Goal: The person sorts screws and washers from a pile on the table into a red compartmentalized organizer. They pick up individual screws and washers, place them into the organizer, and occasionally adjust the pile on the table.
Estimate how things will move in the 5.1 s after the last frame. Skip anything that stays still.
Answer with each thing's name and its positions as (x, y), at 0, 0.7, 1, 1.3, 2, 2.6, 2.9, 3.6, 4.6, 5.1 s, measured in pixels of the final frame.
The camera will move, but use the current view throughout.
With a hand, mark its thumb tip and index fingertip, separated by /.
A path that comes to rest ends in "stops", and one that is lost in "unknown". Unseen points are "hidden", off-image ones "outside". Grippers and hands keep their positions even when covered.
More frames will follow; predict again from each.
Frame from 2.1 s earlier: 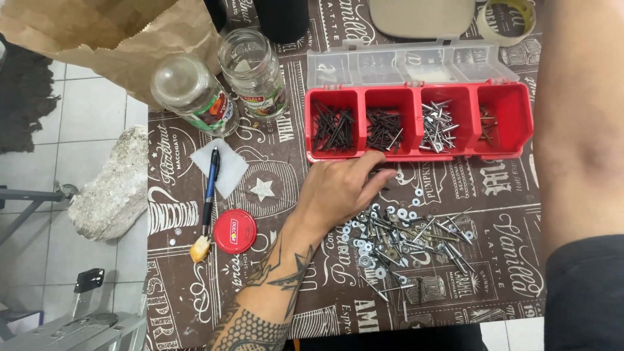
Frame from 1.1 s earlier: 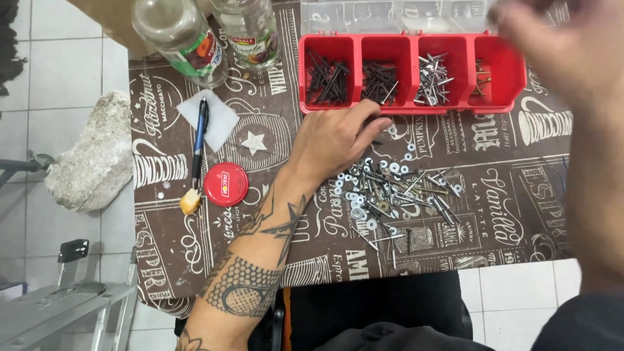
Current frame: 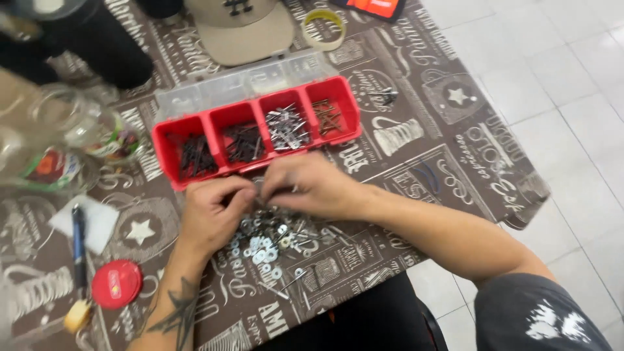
long black screw: (280, 191) (266, 169) hidden hidden hidden hidden hidden hidden hidden hidden
large silver washer: hidden hidden hidden hidden hidden hidden hidden (268, 190) (274, 181) (288, 154)
left hand: (258, 184)/(261, 193) (256, 185)/(256, 178) (211, 162)/(214, 161) (191, 154)/(185, 155) (250, 180)/(232, 195) (251, 181)/(230, 203) (251, 181)/(230, 204) (261, 196)/(265, 205) (260, 188)/(261, 189) (260, 190)/(259, 191)
right hand: (268, 209)/(265, 206) (279, 160)/(274, 155) (275, 161)/(268, 150) (272, 207)/(270, 199) (281, 193)/(284, 186) (269, 246)/(250, 256) (266, 264)/(255, 259) (269, 187)/(266, 179) (279, 165)/(274, 161) (275, 184)/(276, 176)

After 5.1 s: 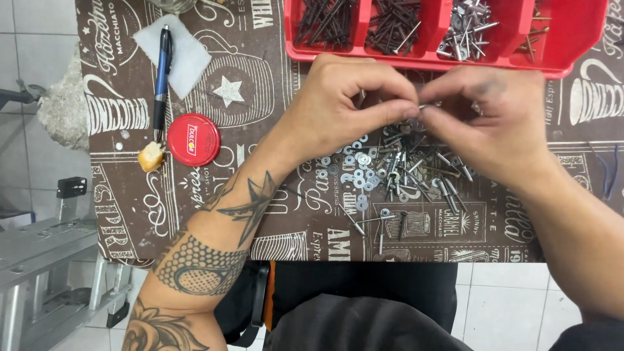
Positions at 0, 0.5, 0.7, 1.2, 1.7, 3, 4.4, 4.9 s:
large silver washer: (454, 68) (480, 40) stops
left hand: (418, 107)/(416, 107) (367, 140)/(372, 125) (374, 143)/(373, 133) (364, 138)/(368, 130) (391, 114)/(396, 110) (356, 32)/(323, 79) (396, 93)/(406, 81) (392, 80)/(401, 72)
right hand: (418, 103)/(425, 94) (510, 10)/(519, 20) (470, 33)/(468, 29) (429, 91)/(428, 78) (406, 118)/(400, 110) (339, 169)/(322, 163) (392, 96)/(389, 91) (508, 10)/outside

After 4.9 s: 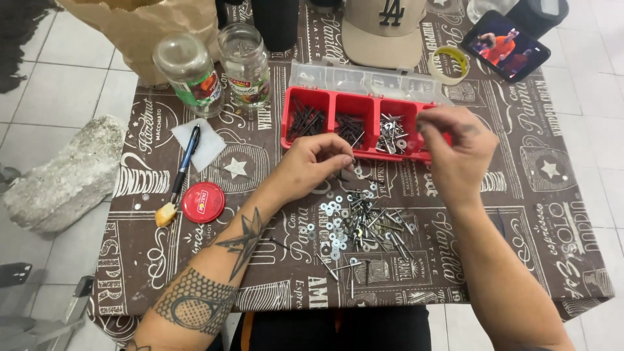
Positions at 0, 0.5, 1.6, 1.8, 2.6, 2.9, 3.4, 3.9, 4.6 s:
left hand: (352, 162)/(357, 158) (356, 167)/(361, 159) (356, 168)/(360, 166) (357, 162)/(359, 161) (349, 172)/(350, 167) (348, 168)/(352, 164) (335, 171)/(334, 166) (352, 170)/(351, 163) (356, 172)/(346, 173)
right hand: (410, 128)/(410, 119) (360, 169)/(361, 162) (357, 172)/(356, 163) (362, 169)/(363, 160) (357, 168)/(352, 160) (362, 164)/(357, 154) (361, 164)/(358, 132) (355, 175)/(350, 161) (368, 162)/(369, 135)

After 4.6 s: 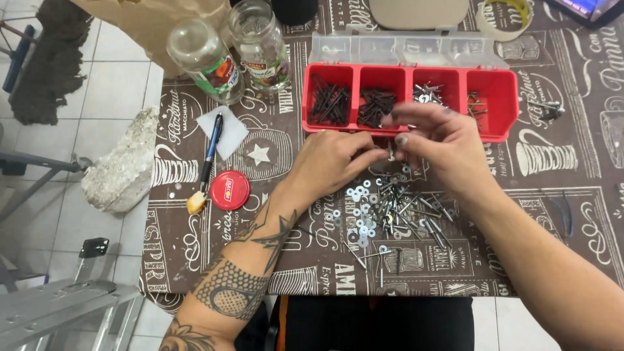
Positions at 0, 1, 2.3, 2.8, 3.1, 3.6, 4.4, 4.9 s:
small dark screw: hidden hidden hidden (391, 150) (386, 138) hidden hidden hidden
silver screw: hidden hidden hidden hidden hidden hidden (398, 182) (389, 149)
left hand: (383, 156)/(373, 157) (379, 163)/(382, 160) (381, 176)/(385, 171) (386, 156)/(387, 156) (385, 152)/(381, 148) (377, 149)/(374, 154) (382, 157)/(379, 161) (384, 159)/(389, 151)
right hand: (396, 144)/(397, 113) (438, 109)/(435, 89) (405, 168)/(411, 162) (395, 158)/(385, 145) (394, 147)/(389, 133) (406, 179)/(400, 169) (405, 191)/(407, 184) (391, 159)/(391, 153)

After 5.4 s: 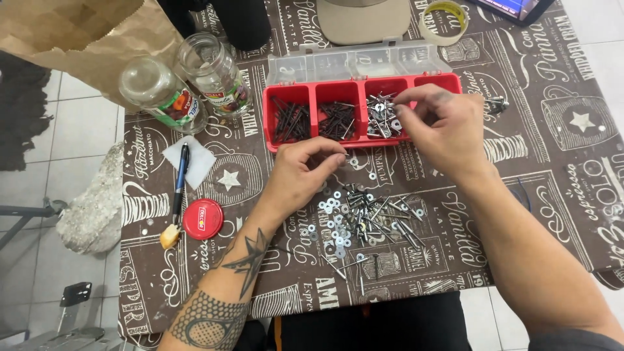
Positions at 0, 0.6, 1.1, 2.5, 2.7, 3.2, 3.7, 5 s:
left hand: (343, 159)/(348, 154) (345, 162)/(346, 159) (330, 142)/(325, 160) (334, 142)/(330, 164) (336, 143)/(330, 164) (349, 168)/(352, 160) (353, 165)/(348, 149) (343, 154)/(348, 156)
right hand: (401, 106)/(398, 99) (370, 142)/(368, 138) (333, 216)/(316, 203) (340, 210)/(336, 218) (338, 202)/(335, 212) (357, 155)/(354, 149) (349, 164)/(348, 151) (396, 96)/(405, 102)

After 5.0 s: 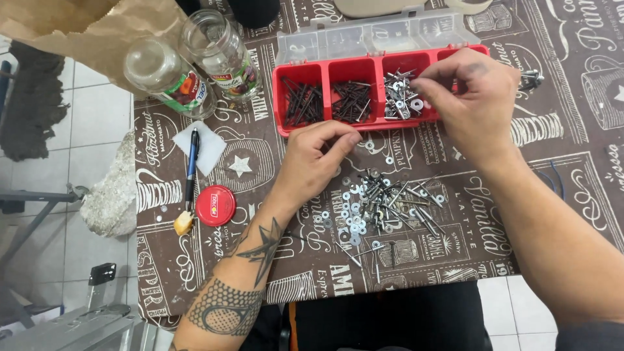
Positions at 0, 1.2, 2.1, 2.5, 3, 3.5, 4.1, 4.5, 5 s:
left hand: (357, 138)/(362, 141) (350, 133)/(352, 140) (355, 138)/(355, 137) (359, 144)/(360, 140) (358, 139)/(356, 138) (356, 139)/(355, 139) (360, 179)/(370, 171) (360, 164)/(359, 157) (361, 162)/(361, 150)
right hand: (415, 74)/(425, 80) (352, 223)/(356, 215) (405, 93)/(407, 104) (375, 137)/(376, 128) (390, 141)/(384, 133) (380, 182)/(377, 174) (382, 158)/(378, 152) (381, 159)/(377, 152) (379, 148)/(374, 140)

